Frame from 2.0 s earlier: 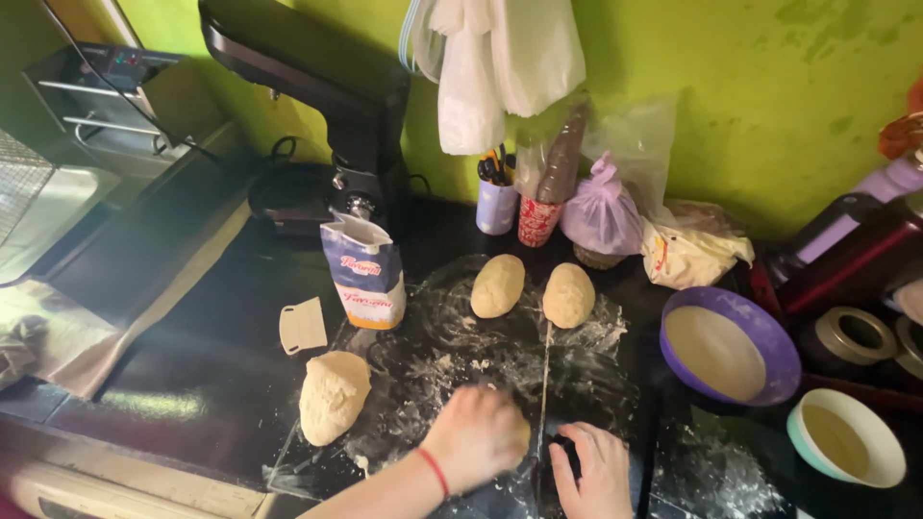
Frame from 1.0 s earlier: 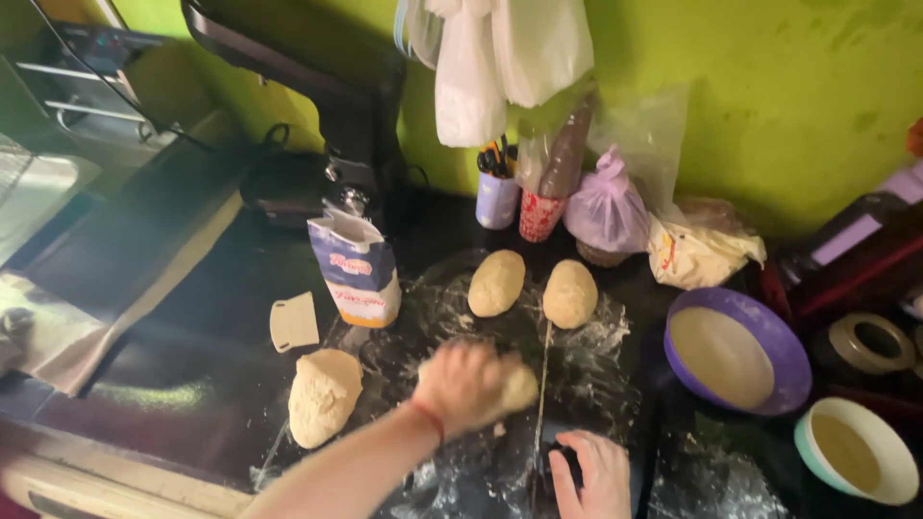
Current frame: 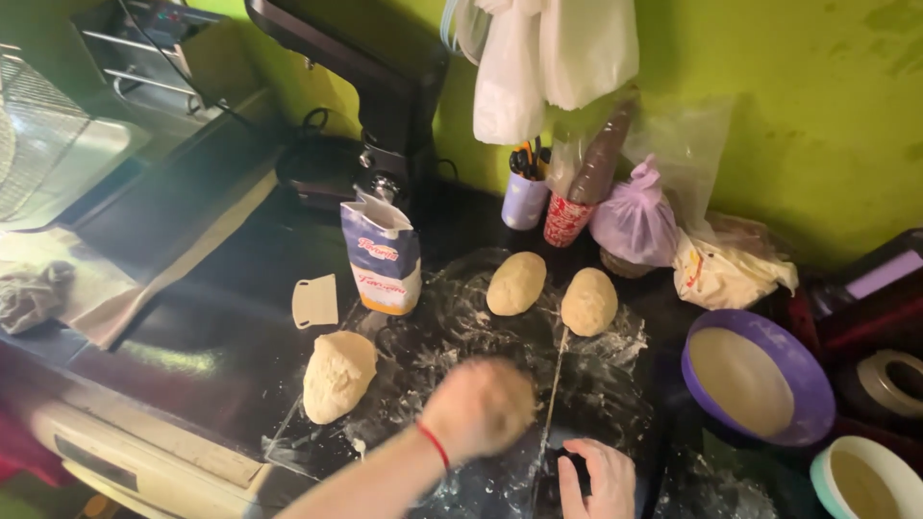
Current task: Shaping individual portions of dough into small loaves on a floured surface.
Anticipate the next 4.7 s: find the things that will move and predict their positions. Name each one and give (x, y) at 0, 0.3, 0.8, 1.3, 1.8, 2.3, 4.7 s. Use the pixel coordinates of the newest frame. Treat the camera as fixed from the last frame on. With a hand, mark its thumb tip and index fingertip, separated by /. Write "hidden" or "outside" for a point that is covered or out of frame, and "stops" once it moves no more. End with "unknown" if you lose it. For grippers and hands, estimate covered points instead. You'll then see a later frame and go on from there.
smooth dough portion: (498, 407) (483, 398) (525, 386) (517, 436) (494, 412) (511, 441) (551, 428)
left hand: (514, 403)/(500, 418) (497, 366)/(492, 360) (549, 384)/(537, 364) (533, 413)/(529, 395) (501, 400)/(493, 404) (512, 457)/(515, 450) (543, 407)/(548, 385)
right hand: (564, 457)/(565, 444) (564, 457)/(566, 445) (568, 455)/(570, 445) (569, 460)/(572, 446) (569, 460)/(571, 447) (576, 457)/(575, 447) (577, 399)/(568, 398)

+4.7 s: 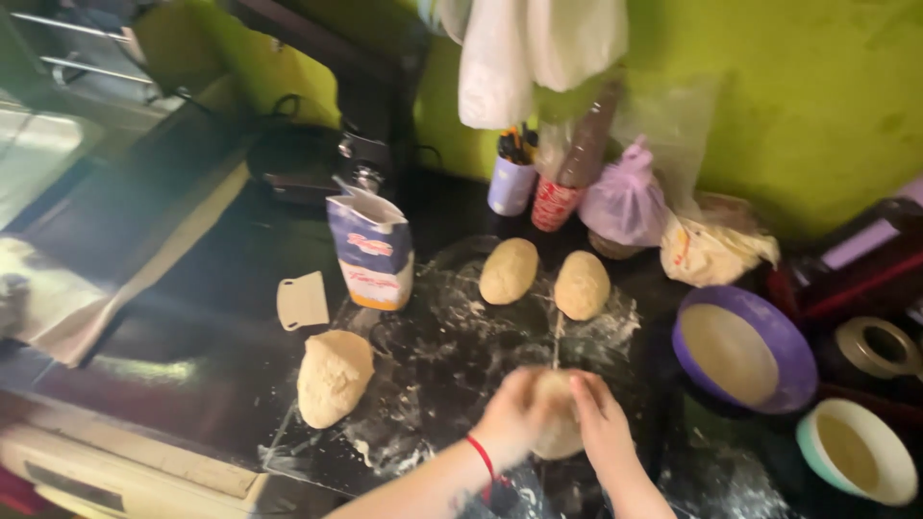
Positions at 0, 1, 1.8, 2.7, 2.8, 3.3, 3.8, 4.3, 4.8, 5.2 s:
smooth dough portion: (555, 414) (488, 383) (499, 441) (461, 399) (461, 420) (464, 335) (519, 416) (500, 424) (485, 436) (531, 368)
left hand: (547, 394)/(549, 371) (401, 511)/(379, 446) (533, 404)/(500, 386) (516, 400)/(494, 390) (492, 431)/(485, 428) (472, 309)/(457, 308) (530, 400)/(524, 366) (513, 413)/(508, 418) (513, 448)/(509, 447) (548, 371)/(550, 346)
right hand: (578, 383)/(568, 382) (483, 345)/(483, 347) (593, 432)/(588, 422) (591, 453)/(590, 448) (590, 456)/(589, 450) (590, 459)/(587, 452) stops

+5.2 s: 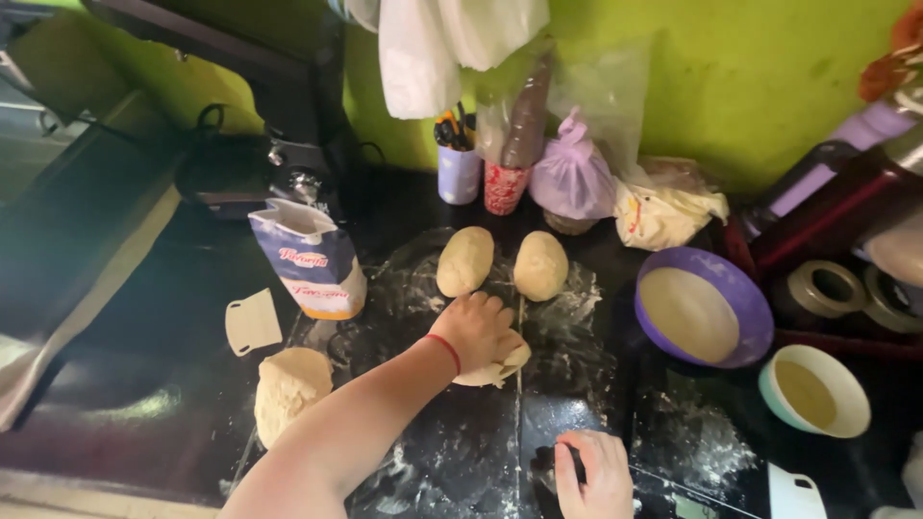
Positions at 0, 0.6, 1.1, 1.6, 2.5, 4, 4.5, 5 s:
smooth dough portion: (490, 360) (456, 413) (443, 395) (461, 438) (460, 381) (468, 373) (470, 403) (462, 384)
left hand: (507, 362)/(508, 335) (457, 380)/(471, 355) (471, 385)/(454, 339) (467, 432)/(469, 412) (462, 352)/(462, 329) (512, 365)/(474, 343) (482, 378)/(482, 362) (480, 360)/(474, 332)
right hand: (561, 446)/(560, 440) (558, 446)/(557, 438) (557, 442)/(553, 439) (556, 441)/(551, 443) (557, 446)/(553, 444) (555, 441)/(552, 441) (552, 445)/(548, 444) (541, 443)/(540, 435)

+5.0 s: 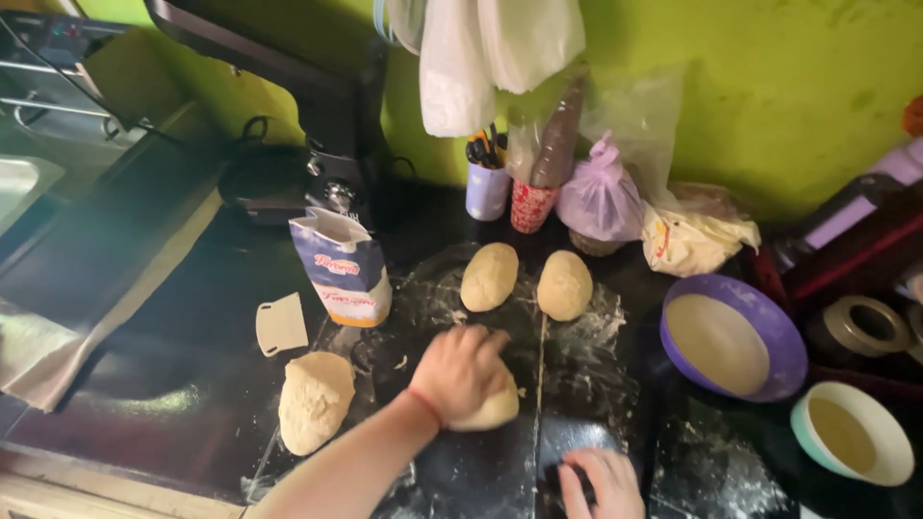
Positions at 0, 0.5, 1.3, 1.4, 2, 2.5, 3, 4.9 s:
smooth dough portion: (486, 401) (498, 394) (517, 385) (519, 384) (530, 414) (461, 461) (473, 449) (511, 364)
left hand: (505, 378)/(500, 349) (488, 431)/(490, 404) (530, 403)/(533, 351) (554, 373)/(547, 325) (536, 409)/(515, 381) (413, 469)/(406, 437) (406, 481)/(409, 463) (557, 357)/(526, 337)
right hand: (564, 467)/(562, 459) (476, 417)/(480, 393) (521, 401)/(539, 366) (545, 362)/(553, 348) (543, 381)/(536, 361) (460, 442)/(459, 438) (452, 448)/(477, 444) unknown

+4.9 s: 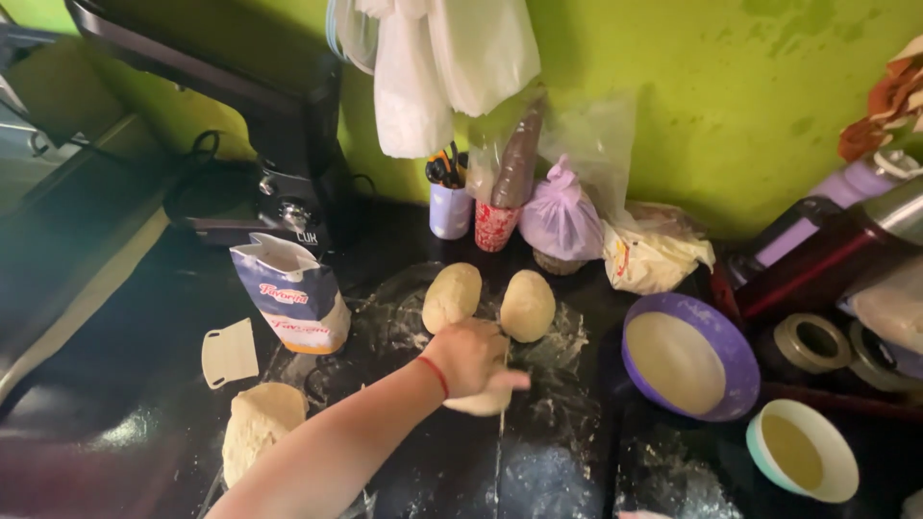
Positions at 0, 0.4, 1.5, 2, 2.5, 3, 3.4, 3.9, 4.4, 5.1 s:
smooth dough portion: (479, 395) (488, 443) (433, 488) (451, 409) (483, 394) (455, 455) (395, 469) (335, 467) (348, 461) (362, 449)
blue and white flour bag: (293, 297) (293, 297) (293, 297) (293, 297) (293, 297) (293, 297) (293, 297) (297, 304) (359, 304) (559, 409)
left hand: (526, 385)/(496, 363) (490, 447)/(502, 413) (493, 484)/(483, 488) (554, 430)/(505, 413) (548, 380)/(526, 357) (413, 507)/(412, 455) (362, 427)/(368, 399) (293, 426)/(309, 414) (355, 456)/(355, 430) (435, 465)/(410, 458)

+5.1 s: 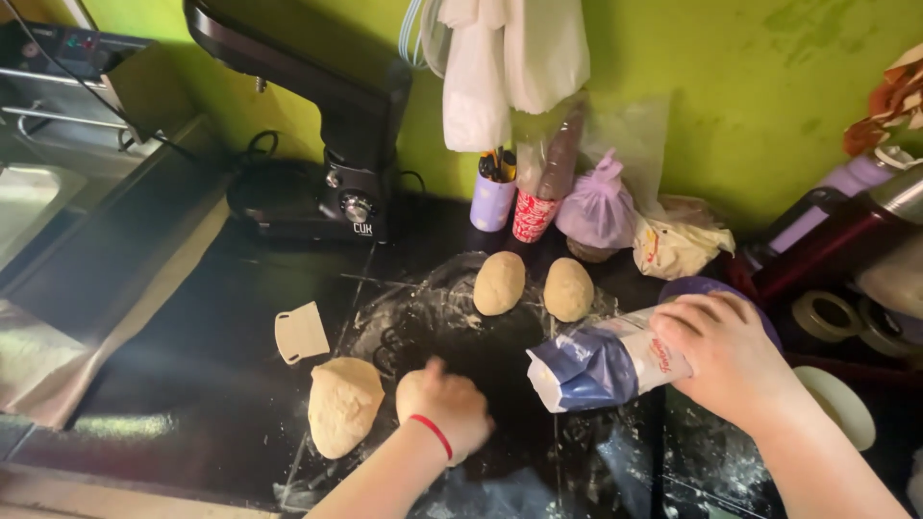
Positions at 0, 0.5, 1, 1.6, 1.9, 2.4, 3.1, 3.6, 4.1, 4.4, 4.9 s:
smooth dough portion: (425, 408) (429, 414) (429, 414) (429, 414) (429, 414) (429, 414) (429, 414) (429, 414) (429, 414) (434, 418) (484, 386)
blue and white flour bag: (613, 359) (608, 344) (678, 346) (742, 373) (717, 368) (627, 319) (588, 280) (633, 306) (412, 269) (393, 272) (390, 273)
left hand: (493, 420)/(465, 419) outside (544, 483)/(504, 421) (625, 445)/(581, 383) outside/(609, 451) (623, 463)/(590, 397) (552, 400)/(488, 353) (589, 478)/(596, 454) (481, 459)/(477, 453) (438, 443)/(396, 404) (485, 386)/(463, 366)
right hand: (673, 369)/(658, 322) (677, 359)/(661, 306) (745, 373)/(742, 321) (771, 380)/(794, 357) (752, 378)/(760, 347) (681, 328)/(677, 293) (621, 315)/(641, 269) (628, 348)/(658, 316) (406, 308)/(432, 278) (420, 322)/(436, 275) (490, 388)/(502, 365)

